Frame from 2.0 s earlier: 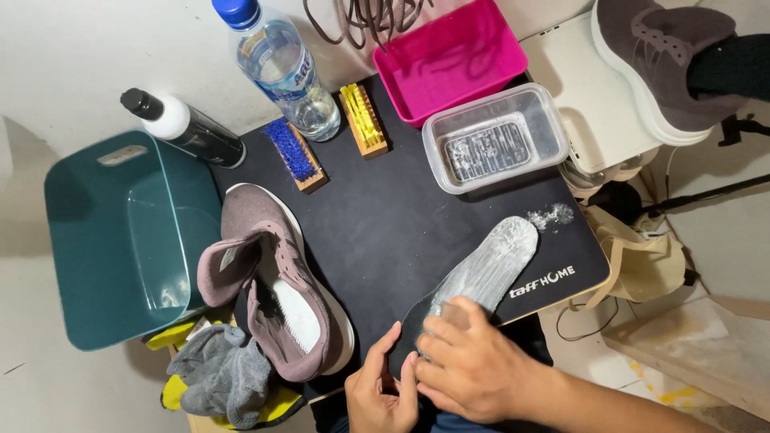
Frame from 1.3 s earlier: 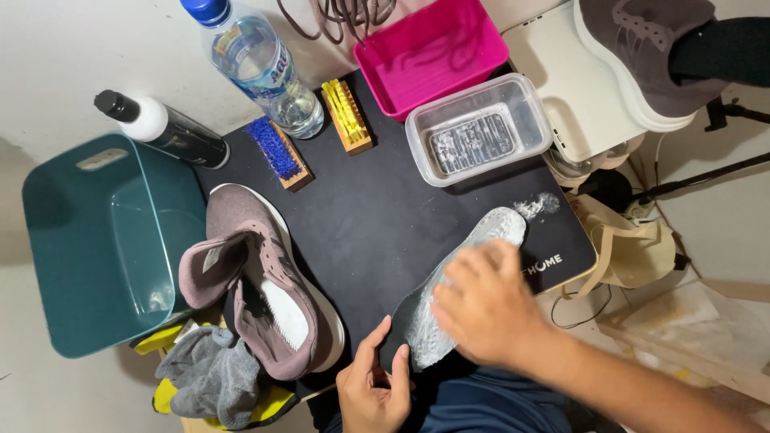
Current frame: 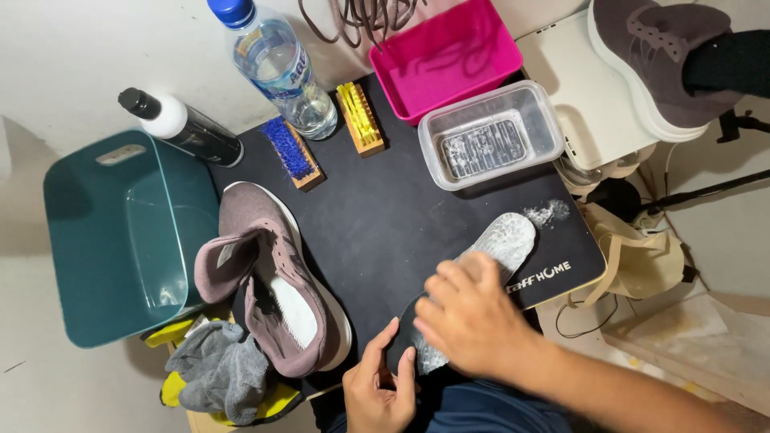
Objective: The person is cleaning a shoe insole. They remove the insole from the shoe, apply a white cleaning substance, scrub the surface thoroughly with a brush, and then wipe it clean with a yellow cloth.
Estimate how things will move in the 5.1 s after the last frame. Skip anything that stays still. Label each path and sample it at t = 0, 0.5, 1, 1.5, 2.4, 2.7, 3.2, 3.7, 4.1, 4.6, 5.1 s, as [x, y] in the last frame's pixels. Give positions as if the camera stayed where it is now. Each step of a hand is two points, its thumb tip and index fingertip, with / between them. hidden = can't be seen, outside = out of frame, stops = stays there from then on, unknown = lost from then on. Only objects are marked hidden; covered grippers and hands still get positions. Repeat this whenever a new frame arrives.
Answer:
black shoe insole: [462, 286] [468, 301] [457, 302] [443, 313] [451, 294] stops
black-bristled wooden brush: [455, 291] [542, 243] [593, 301] [541, 283] [338, 216] [352, 225] [354, 232] stops
light grey cloth: [220, 370] [220, 370] [220, 370] [220, 370] [218, 360] [230, 422] outside [415, 355] [499, 356] [363, 424] [216, 165]
left hand: [409, 351]/[396, 319] [407, 356]/[398, 324] [389, 374]/[376, 332] [360, 415]/[350, 373] outside/[197, 428] outside outside [384, 388]/[378, 355] outside outside [242, 421]/[165, 407]
right hand: [414, 320]/[430, 310] [525, 245]/[522, 244] [662, 308]/[605, 304] [552, 313]/[536, 264] [327, 261]/[341, 220] [351, 272]/[346, 201] outside [406, 374]/[401, 344] [514, 366]/[507, 327] outside [148, 257]/[141, 169]

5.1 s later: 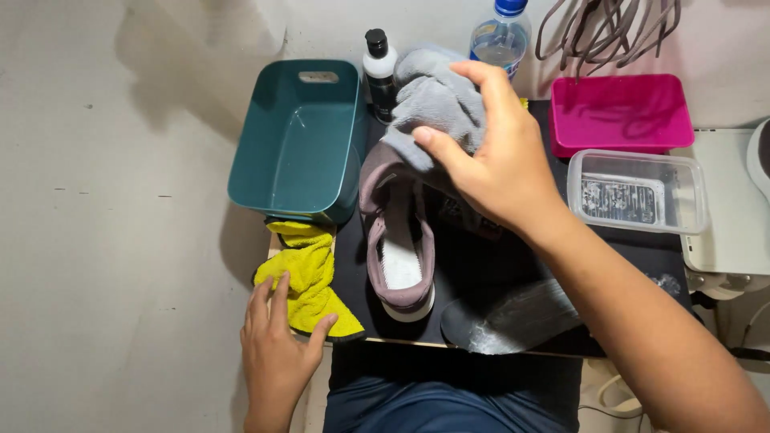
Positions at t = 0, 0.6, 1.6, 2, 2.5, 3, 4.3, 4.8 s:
light grey cloth: [436, 106] [417, 152] stops
yellow cloth with grey backing: [303, 280] [375, 385] [576, 303] [486, 351] [639, 300] [573, 289] [582, 310] [623, 326]
left hand: [331, 318]/[283, 274] [338, 414]/[340, 424] [478, 338]/[480, 318] [477, 341]/[481, 322] [485, 348]/[487, 325] stops
right hand: [423, 133]/[456, 72] [400, 431]/[383, 388] [574, 306]/[574, 282] [488, 348]/[494, 327] [636, 305]/[644, 290] [571, 282]/[579, 272] [576, 312]/[588, 294] [637, 318]/[655, 307]

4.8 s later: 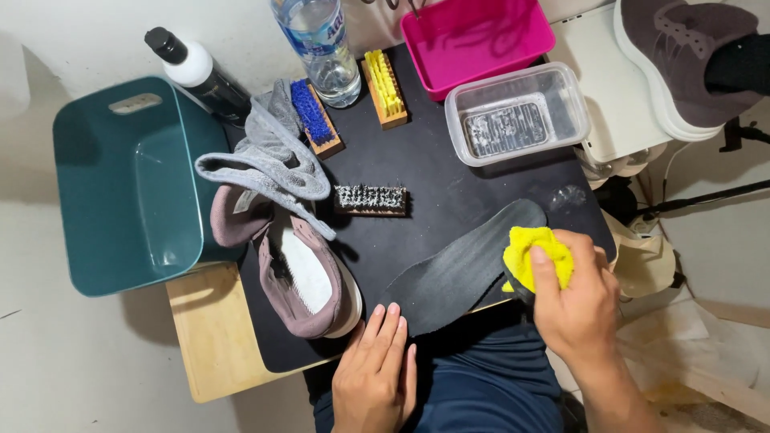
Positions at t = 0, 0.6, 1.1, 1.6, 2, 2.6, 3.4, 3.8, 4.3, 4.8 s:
black shoe insole: [460, 269] [467, 268] [457, 273] [457, 273] [457, 273] [457, 273] [457, 273] [457, 273] [457, 262] [468, 250]
yellow cloth with grey backing: [537, 259] [590, 363] [563, 417] [532, 410] [526, 395] [515, 354] [552, 389] [529, 394] [489, 304] [450, 270]
left hand: [411, 344]/[406, 320] [438, 354]/[420, 323] outside/[513, 407] [500, 394]/[510, 379] outside/[526, 356] [487, 360]/[488, 348] [502, 368]/[484, 371] [515, 358]/[500, 351] [434, 299]/[422, 278] [418, 297]/[417, 278]
right hand: [539, 255]/[554, 236] [605, 315]/[567, 295] [518, 423]/[510, 375] [538, 430]/[535, 402] [547, 393]/[546, 395] [504, 415]/[522, 326] [632, 375]/[606, 394] outside/[491, 390] [474, 332]/[501, 272] [454, 276]/[458, 254]

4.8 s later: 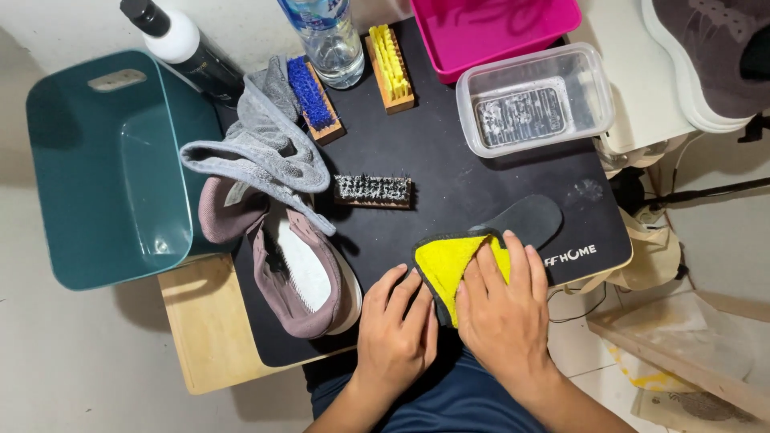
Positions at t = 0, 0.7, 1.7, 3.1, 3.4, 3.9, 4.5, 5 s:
black shoe insole: [481, 251] [459, 274] [480, 257] [478, 292] stops
yellow cloth with grey backing: [463, 274] [507, 258] [486, 278] [559, 379] [511, 362] [562, 421] [529, 381] [457, 271]
left hand: [429, 304]/[429, 283] [429, 308]/[428, 284] [427, 308]/[427, 284] [554, 403]/[554, 357] [491, 375]/[501, 377] outside/[527, 418] [420, 405]/[418, 403] [458, 315]/[436, 277]
right hand: [468, 281]/[472, 257] [510, 249]/[535, 216] [461, 289]/[471, 280] [573, 363]/[559, 334] [508, 407]/[548, 361] outside/[562, 393] [639, 374]/[607, 342] [475, 272]/[507, 238]

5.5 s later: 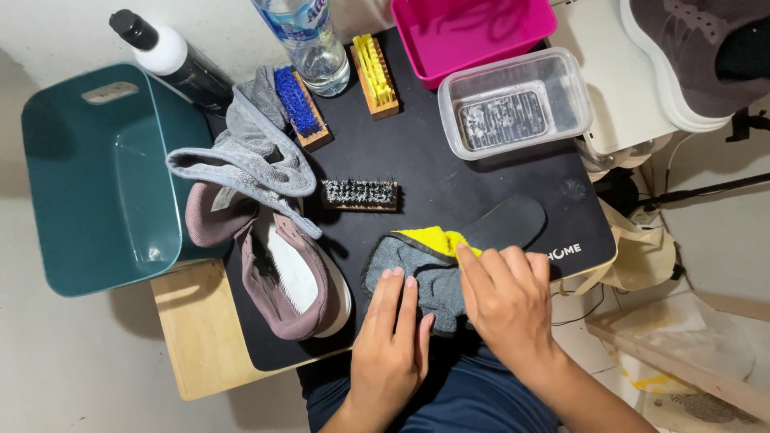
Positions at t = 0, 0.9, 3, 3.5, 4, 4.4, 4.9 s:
black shoe insole: [496, 232] [436, 292] [445, 301] [442, 298] [449, 293] [421, 317] [415, 316]
black-bristled wooden brush: [360, 195] [360, 195] [360, 195] [360, 195] [360, 195] [360, 195] [393, 207]
yellow cloth with grey backing: [423, 272] [470, 265] outside [225, 338] stops
left hand: [429, 315]/[413, 281] [406, 336]/[405, 326] outside [220, 358]/[139, 346] [439, 382]/[420, 325] [410, 372]/[394, 322] [400, 374]/[386, 328]
right hand: [464, 257]/[458, 247] [526, 231]/[517, 218] [421, 365]/[412, 330] [489, 281]/[492, 272] [453, 326]/[456, 314] [378, 249]/[390, 186] [393, 229]/[406, 153]

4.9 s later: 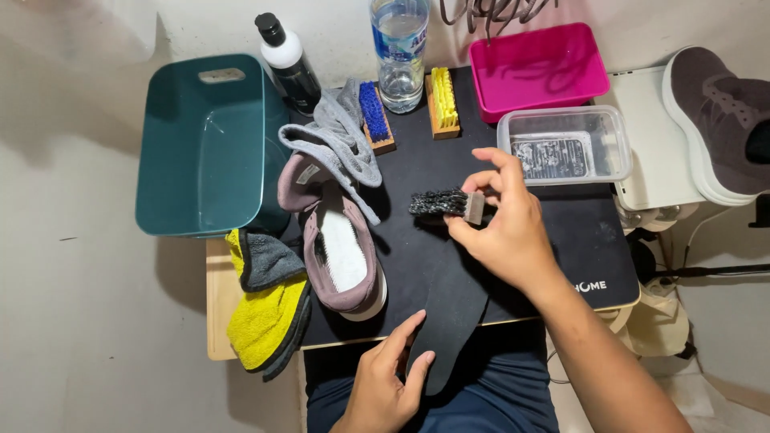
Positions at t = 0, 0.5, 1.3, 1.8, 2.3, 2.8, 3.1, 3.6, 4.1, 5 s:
black shoe insole: [455, 301] [464, 291] [468, 275] [464, 277] [461, 277] [453, 283] [455, 285] [441, 300] [455, 269] [450, 284]
black-bristled wooden brush: [448, 206] [499, 266] [461, 328] [463, 322] [502, 247] [470, 264] [477, 229] [443, 267] [426, 319] [516, 204]
left hand: [430, 354]/[423, 311] [435, 348]/[429, 312] [434, 335]/[430, 299] [425, 329]/[425, 299] [419, 320]/[419, 294] [420, 321]/[420, 296] [417, 328]/[413, 304] [415, 327]/[410, 309] [407, 329]/[406, 314] [407, 330]/[402, 315]
right hand: [451, 220]/[476, 157] [507, 290]/[494, 271] [447, 357]/[453, 300] [445, 343]/[462, 306] [482, 256]/[508, 230] [448, 268]/[478, 240] [454, 229]/[482, 209] [415, 272]/[443, 248] [405, 329]/[431, 308] [492, 198]/[520, 189]

